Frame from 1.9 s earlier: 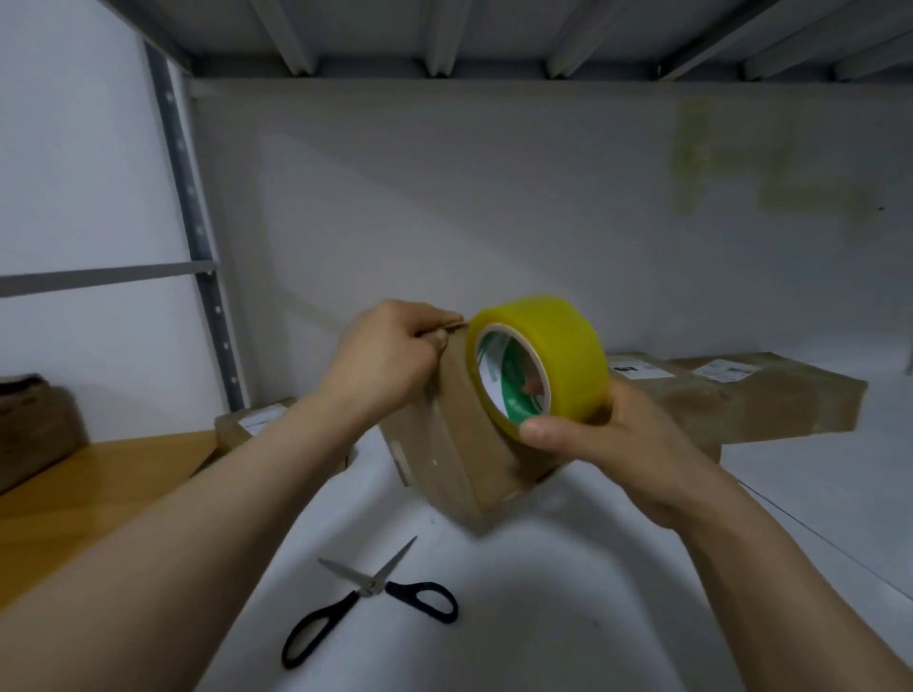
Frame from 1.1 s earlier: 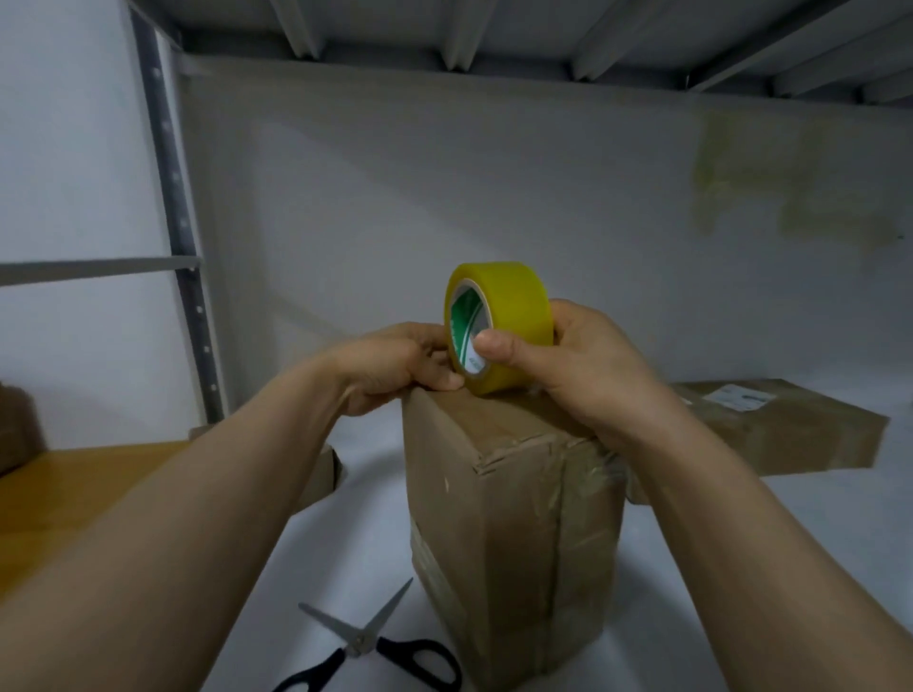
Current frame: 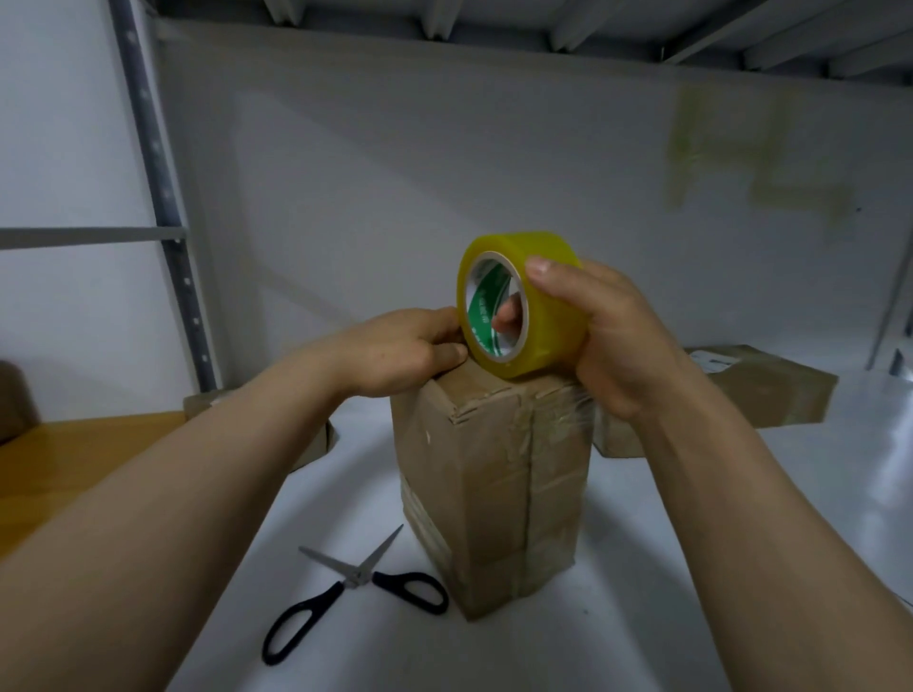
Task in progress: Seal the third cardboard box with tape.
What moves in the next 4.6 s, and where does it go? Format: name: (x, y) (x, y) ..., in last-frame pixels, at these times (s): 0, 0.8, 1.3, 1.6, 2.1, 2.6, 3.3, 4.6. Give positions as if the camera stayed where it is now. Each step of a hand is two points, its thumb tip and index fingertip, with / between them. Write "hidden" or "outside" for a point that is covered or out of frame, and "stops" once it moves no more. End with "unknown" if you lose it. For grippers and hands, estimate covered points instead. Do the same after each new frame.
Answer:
tall brown cardboard box: (492, 471) (496, 475) (509, 481) (506, 465) (512, 464) (500, 462) (499, 452) (511, 447)
yellow packing tape roll: (521, 304) (536, 304) (550, 312) (534, 304) (540, 309) (556, 321) (612, 422) (569, 562)
left hand: (474, 353)/(490, 335) (467, 298)/(461, 335) (534, 414)/(494, 387) (478, 402)/(474, 395) (524, 403)/(486, 354) (510, 390)/(468, 411) (537, 392)/(531, 316) (500, 433)/(554, 346)
right hand: (521, 267)/(504, 288) (551, 246)/(528, 258) (567, 250)/(538, 282) (552, 303)/(532, 295) (537, 279)/(533, 298) (573, 222)/(572, 282) (666, 362)/(607, 384) (605, 551)/(568, 538)

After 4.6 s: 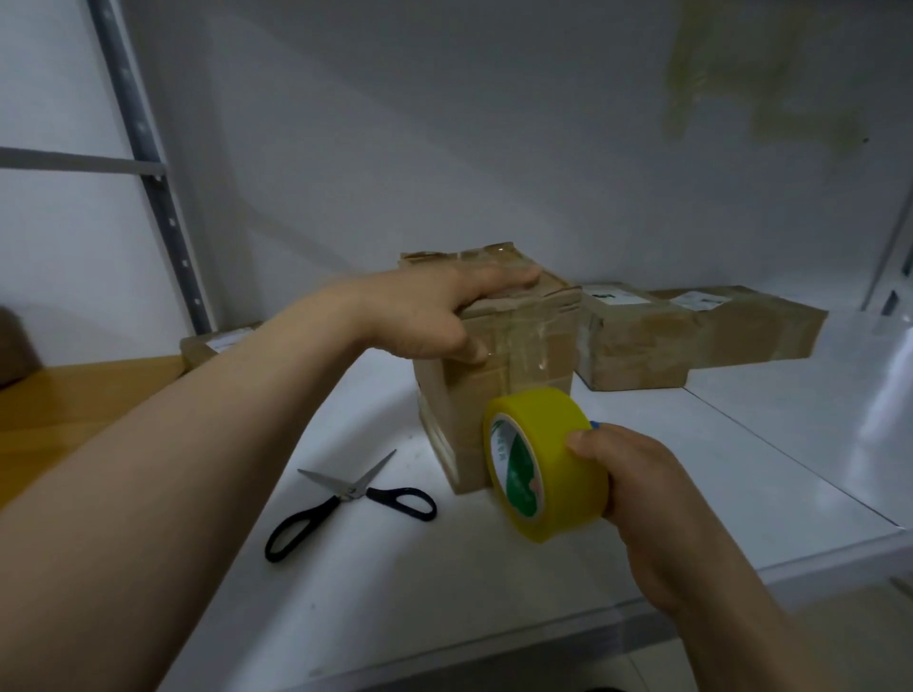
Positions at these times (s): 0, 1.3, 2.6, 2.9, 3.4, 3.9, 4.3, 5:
tall brown cardboard box: (492, 364) (550, 415) (538, 410) (548, 427) (548, 431) (550, 421) (540, 428) (545, 431)
yellow packing tape roll: (544, 462) (526, 268) (552, 280) (555, 278) (615, 322) (617, 319) (651, 369) (673, 501)
left hand: (481, 350)/(535, 266) (605, 401)/(549, 361) (465, 280)/(488, 250) (513, 313)/(531, 318) (509, 324)/(544, 326) (533, 357)/(580, 357) (546, 369)/(584, 361) (520, 403)/(547, 361)
right hand: (575, 445)/(546, 447) (536, 221)/(529, 250) (572, 228)/(546, 270) (559, 247)/(540, 276) (633, 256)/(588, 293) (662, 220)/(582, 282) (683, 283)/(615, 310) (713, 455)/(632, 471)

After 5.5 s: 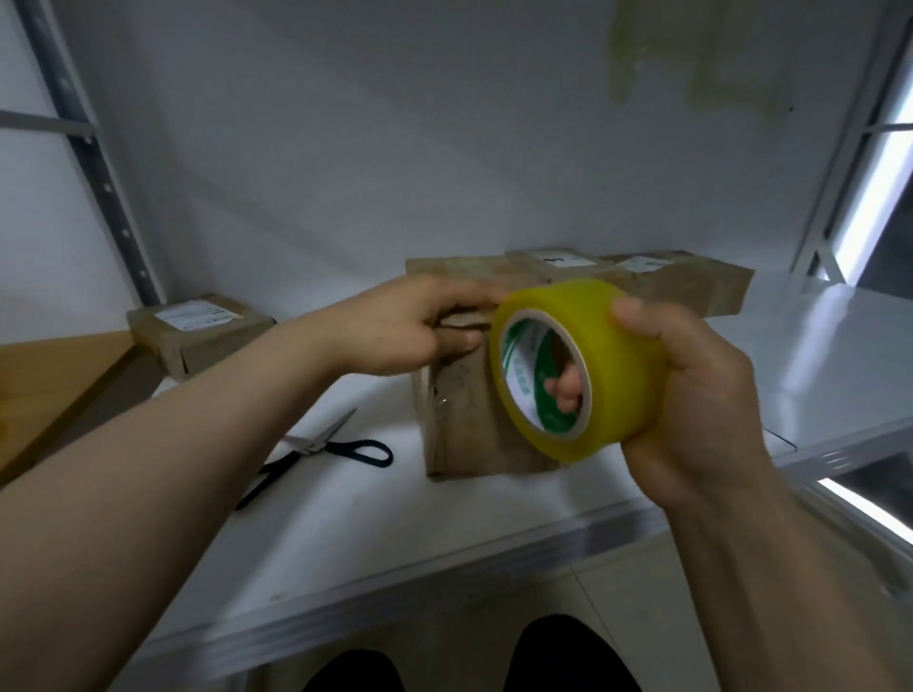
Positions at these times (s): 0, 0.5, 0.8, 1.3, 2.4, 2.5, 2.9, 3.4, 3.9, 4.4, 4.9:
tall brown cardboard box: (478, 371) (461, 331) (447, 318) (451, 329) (444, 334) (445, 332) (444, 320) (449, 319) (443, 304) (442, 316) (438, 322)
yellow packing tape roll: (576, 370) (452, 153) (449, 167) (445, 159) (526, 214) (533, 220) (531, 207) (526, 225) (525, 216) (515, 214) (501, 200)
left hand: (484, 339)/(532, 297) (429, 200)/(435, 184) (493, 271)/(443, 148) (491, 255)/(489, 251) (465, 261)/(460, 279) (463, 259)/(460, 277) (466, 263)/(429, 133) (423, 289)/(452, 230) (471, 213)/(471, 253) (458, 153)/(475, 253) (464, 143)/(463, 243)
right hand: (597, 309)/(563, 342) (445, 108)/(440, 134) (438, 109)/(440, 144) (421, 71)/(432, 116) (531, 101)/(500, 136) (542, 112)/(505, 146) (552, 96)/(510, 139) (556, 133)/(500, 166) (558, 126)/(501, 158) (550, 124)/(487, 160) (513, 146)/(472, 191)

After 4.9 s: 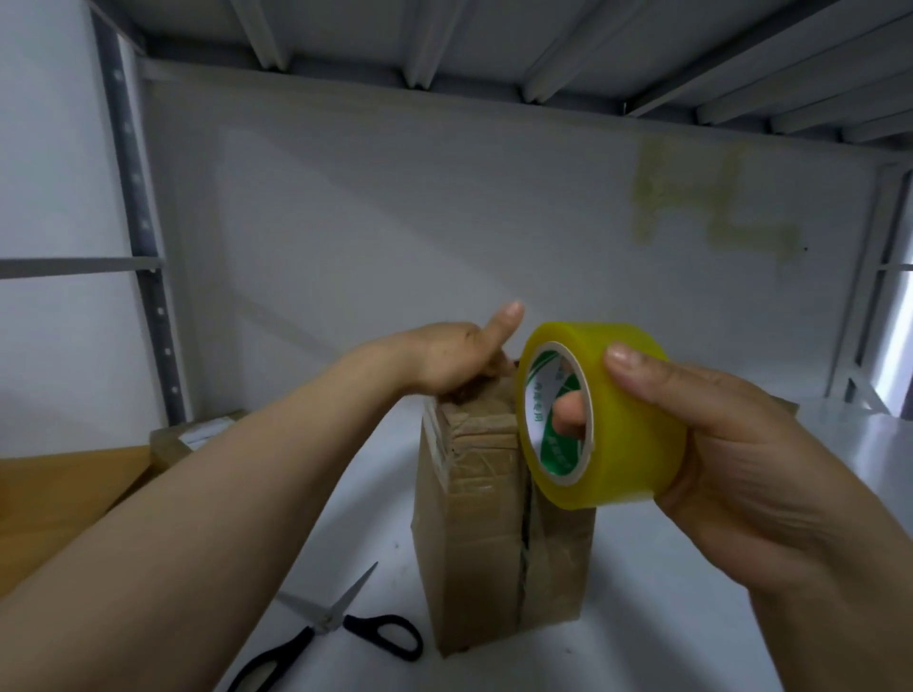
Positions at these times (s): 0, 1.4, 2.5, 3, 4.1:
yellow packing tape roll: (599, 415) (596, 489) (596, 665) (565, 623) (555, 627)
left hand: (525, 309)/(517, 398) (551, 444)/(531, 368) (550, 449)/(528, 400) (554, 441)/(529, 401) (543, 424)/(527, 422)
right hand: (619, 369)/(559, 394) (630, 383)/(552, 434) (577, 582)/(535, 620) (554, 551)/(518, 569) (513, 459)/(554, 373)

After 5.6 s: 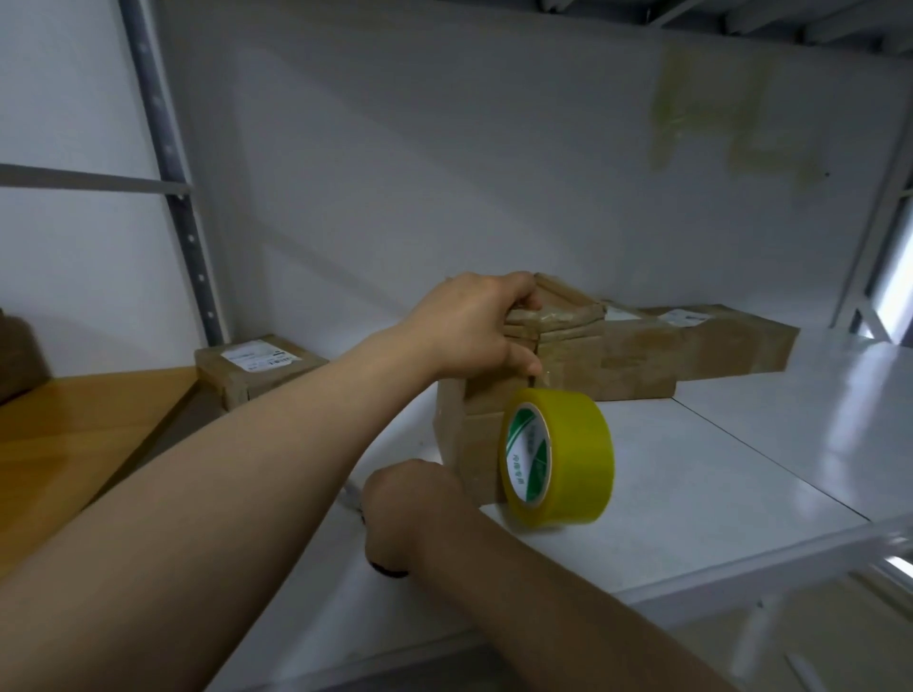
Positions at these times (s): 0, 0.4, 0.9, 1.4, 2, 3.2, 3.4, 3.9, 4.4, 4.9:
yellow packing tape roll: (556, 457) (556, 457) (556, 457) (523, 448) (516, 502) (517, 506) (516, 506) (519, 513) (444, 549) (366, 467)
black-handled scissors: (365, 525) (422, 571) (524, 302) (512, 309) (602, 383) (593, 403) (597, 405) (575, 401) (568, 489) (414, 526)
left hand: (546, 368)/(535, 305) (526, 359)/(526, 304) (516, 359)/(521, 287) (558, 393)/(494, 372) (524, 406)/(532, 424) (533, 413)/(538, 425) (535, 414)/(537, 423) (552, 423)/(541, 430) (502, 464)/(506, 473) (390, 376)/(405, 366)
right hand: (397, 521)/(403, 520) (484, 561)/(449, 539) (523, 354)/(519, 321) (512, 348)/(523, 330) (628, 404)/(602, 392) (629, 420)/(603, 416) (644, 434)/(613, 421) (608, 434)/(586, 415) (601, 531)/(588, 489) (421, 550)/(415, 516)

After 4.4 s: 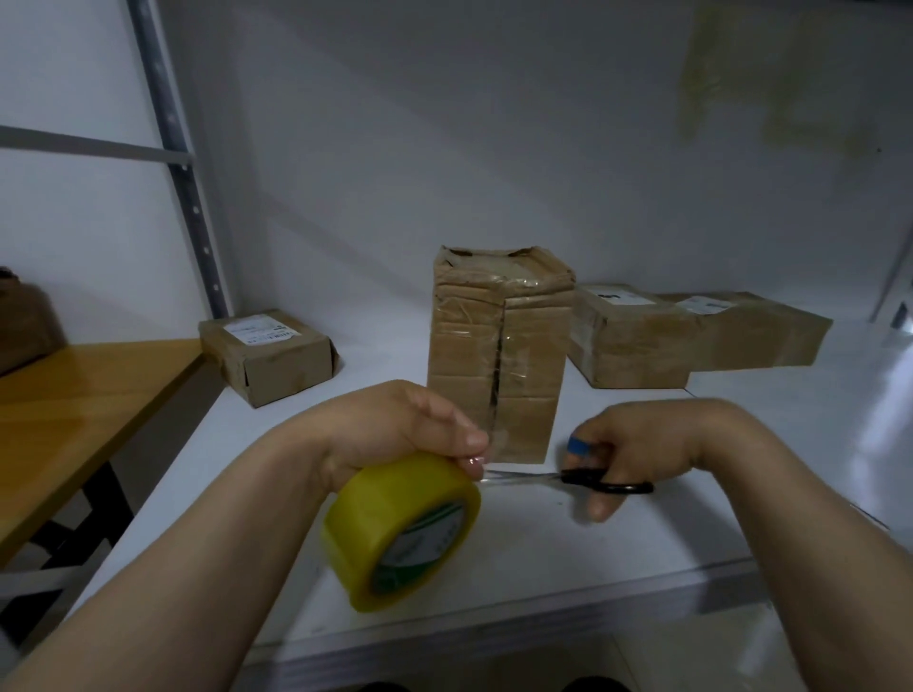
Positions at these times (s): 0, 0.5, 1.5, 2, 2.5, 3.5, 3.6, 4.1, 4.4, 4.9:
yellow packing tape roll: (402, 531) (316, 444) (301, 444) (257, 395) (261, 389) (297, 403) stops
black-handled scissors: (556, 477) (396, 505) (384, 490) stops
left hand: (479, 447)/(484, 457) (367, 351)/(384, 342) (359, 430)/(257, 317) (318, 412)/(242, 284) (332, 417)/(345, 337) (485, 351)/(449, 250) (477, 353)/(448, 250) (450, 296)/(417, 253) (416, 302)/(459, 301) (517, 362)/(455, 295)
right hand: (585, 522)/(576, 478) (399, 530)/(397, 495) (314, 391)/(315, 384) (288, 340)/(329, 301) (493, 256)/(518, 217) (492, 370)/(569, 263) (496, 376)/(564, 265) (527, 306)/(557, 266) (542, 302)/(520, 299) (501, 342)/(549, 301)

